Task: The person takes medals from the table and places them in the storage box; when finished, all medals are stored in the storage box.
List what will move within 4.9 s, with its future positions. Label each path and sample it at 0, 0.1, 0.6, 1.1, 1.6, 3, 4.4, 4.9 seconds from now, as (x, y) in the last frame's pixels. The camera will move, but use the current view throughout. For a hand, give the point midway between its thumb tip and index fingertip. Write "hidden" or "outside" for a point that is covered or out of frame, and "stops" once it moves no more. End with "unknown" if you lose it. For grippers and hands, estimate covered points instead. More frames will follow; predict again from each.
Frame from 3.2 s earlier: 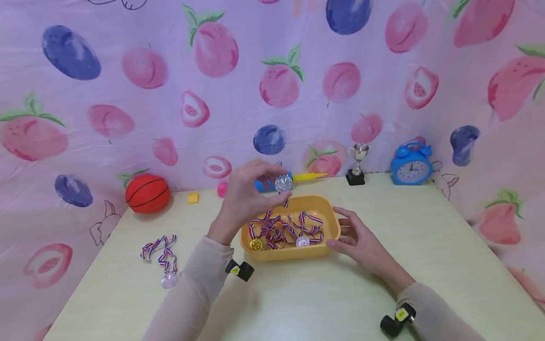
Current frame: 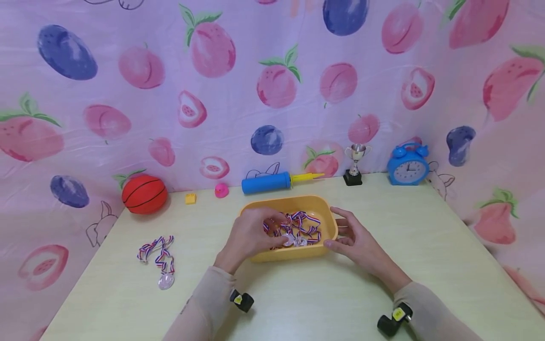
silver medal with striped ribbon: (166, 280) (166, 280) (166, 280) (166, 280) (166, 280) (166, 281) (164, 271) (167, 259)
left hand: (286, 225) (285, 223) (262, 207) (226, 200) (194, 224) (181, 272) (180, 264) (183, 250)

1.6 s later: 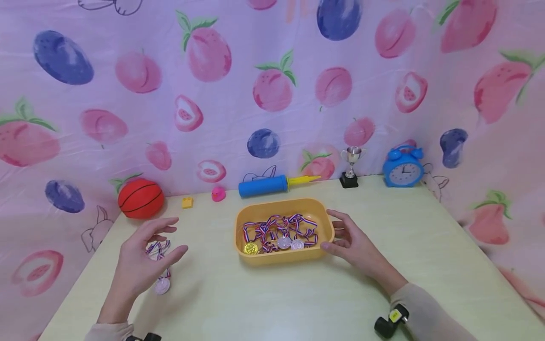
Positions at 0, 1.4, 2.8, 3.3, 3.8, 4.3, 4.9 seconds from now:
silver medal with striped ribbon: (163, 285) (162, 286) (160, 276) (163, 264) (171, 255) (182, 234) (196, 207)
left hand: (191, 228) (178, 277) (177, 269) (179, 254) (185, 249) (194, 229) (208, 204)

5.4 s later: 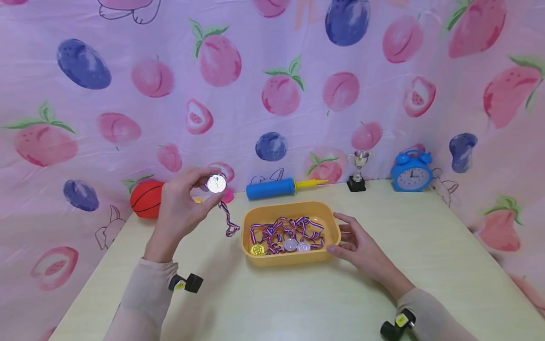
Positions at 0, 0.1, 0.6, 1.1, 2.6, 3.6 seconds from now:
silver medal with striped ribbon: (216, 183) (218, 178) (236, 159) (274, 153) (312, 225) (319, 245)
left hand: (226, 183) (228, 178) (246, 161) (281, 154) (316, 221) (305, 219)

